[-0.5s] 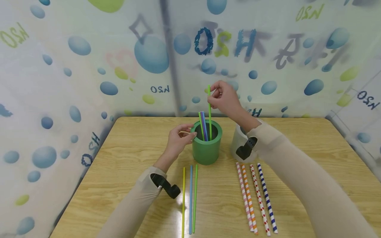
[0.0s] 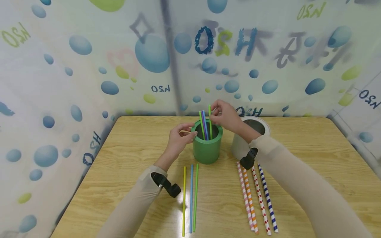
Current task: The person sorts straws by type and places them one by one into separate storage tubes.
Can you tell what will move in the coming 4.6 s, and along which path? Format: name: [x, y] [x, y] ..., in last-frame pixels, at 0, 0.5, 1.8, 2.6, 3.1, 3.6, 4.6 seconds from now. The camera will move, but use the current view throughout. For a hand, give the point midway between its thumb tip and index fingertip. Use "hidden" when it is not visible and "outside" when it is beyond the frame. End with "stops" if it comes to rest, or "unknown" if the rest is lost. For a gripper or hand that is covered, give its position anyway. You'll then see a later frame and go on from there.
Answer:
right hand: [207, 113] [206, 117] [207, 131] [208, 152] [202, 168] [194, 172] [194, 173]

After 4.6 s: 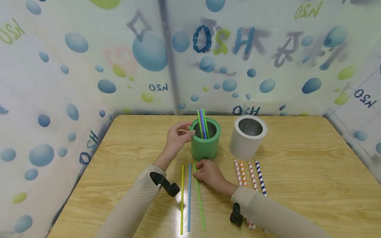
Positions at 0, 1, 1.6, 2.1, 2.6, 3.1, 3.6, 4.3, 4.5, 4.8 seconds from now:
green plastic straw: [199, 195] [206, 196] [208, 193] [210, 184] [212, 172] [215, 150] [214, 127] [211, 107] [211, 105] [210, 115]
right hand: [192, 172] [193, 174] [195, 170] [200, 161] [206, 150] [212, 126] [212, 104] [209, 82] [208, 81] [206, 91]

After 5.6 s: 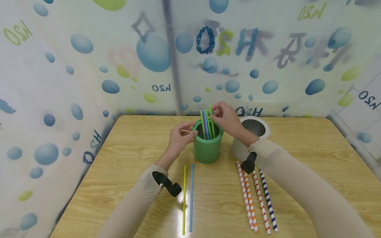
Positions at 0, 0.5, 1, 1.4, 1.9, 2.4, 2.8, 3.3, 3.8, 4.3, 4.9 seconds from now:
light blue plastic straw: [192, 197] [192, 197] [192, 197] [192, 197] [192, 197] [192, 197] [192, 197] [192, 197] [193, 197] [199, 198] [202, 197]
right hand: [209, 113] [208, 117] [209, 116] [208, 128] [202, 154] [196, 170] [191, 174] [189, 173] [190, 173] [192, 175] [193, 176]

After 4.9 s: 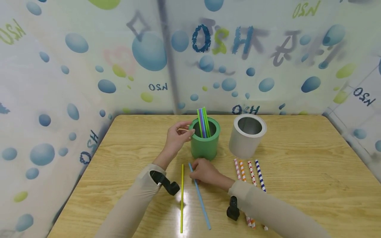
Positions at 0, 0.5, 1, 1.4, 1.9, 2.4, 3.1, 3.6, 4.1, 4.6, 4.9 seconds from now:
light blue plastic straw: [199, 195] [201, 190] [203, 179] [208, 159] [215, 123] [214, 103] [210, 118] [209, 123] stops
right hand: [190, 174] [191, 166] [194, 157] [203, 137] [214, 101] [212, 79] [206, 102] [206, 113] [206, 116] [207, 123] [204, 136]

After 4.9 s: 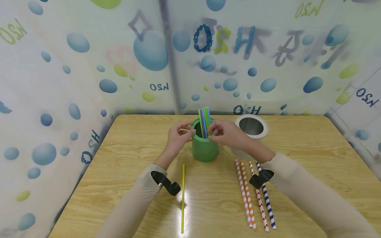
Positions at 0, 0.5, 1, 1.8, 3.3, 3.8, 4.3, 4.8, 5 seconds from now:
yellow plastic straw: [183, 198] [183, 198] [183, 198] [183, 198] [191, 197] [194, 197] [199, 190] [204, 182] [206, 173]
right hand: [206, 136] [200, 151] [195, 163] [181, 172] [182, 174] [181, 174] [186, 166] [194, 157] [197, 148]

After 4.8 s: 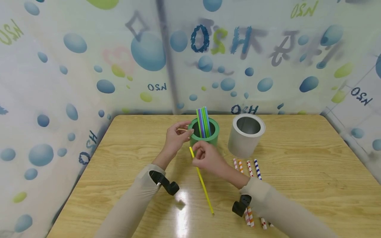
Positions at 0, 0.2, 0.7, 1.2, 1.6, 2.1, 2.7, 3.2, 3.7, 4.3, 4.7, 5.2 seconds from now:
yellow plastic straw: [202, 180] [204, 172] [211, 142] [211, 115] [209, 105] [212, 116] [211, 122] stops
left hand: [189, 126] [189, 126] [189, 126] [189, 126] [189, 126] [189, 126] [189, 126] [189, 126] [189, 126] [190, 117] [219, 115] [239, 121]
right hand: [192, 156] [195, 148] [207, 119] [209, 91] [207, 80] [209, 93] [208, 110] [207, 116] [209, 112] [232, 104] [250, 105] [269, 115]

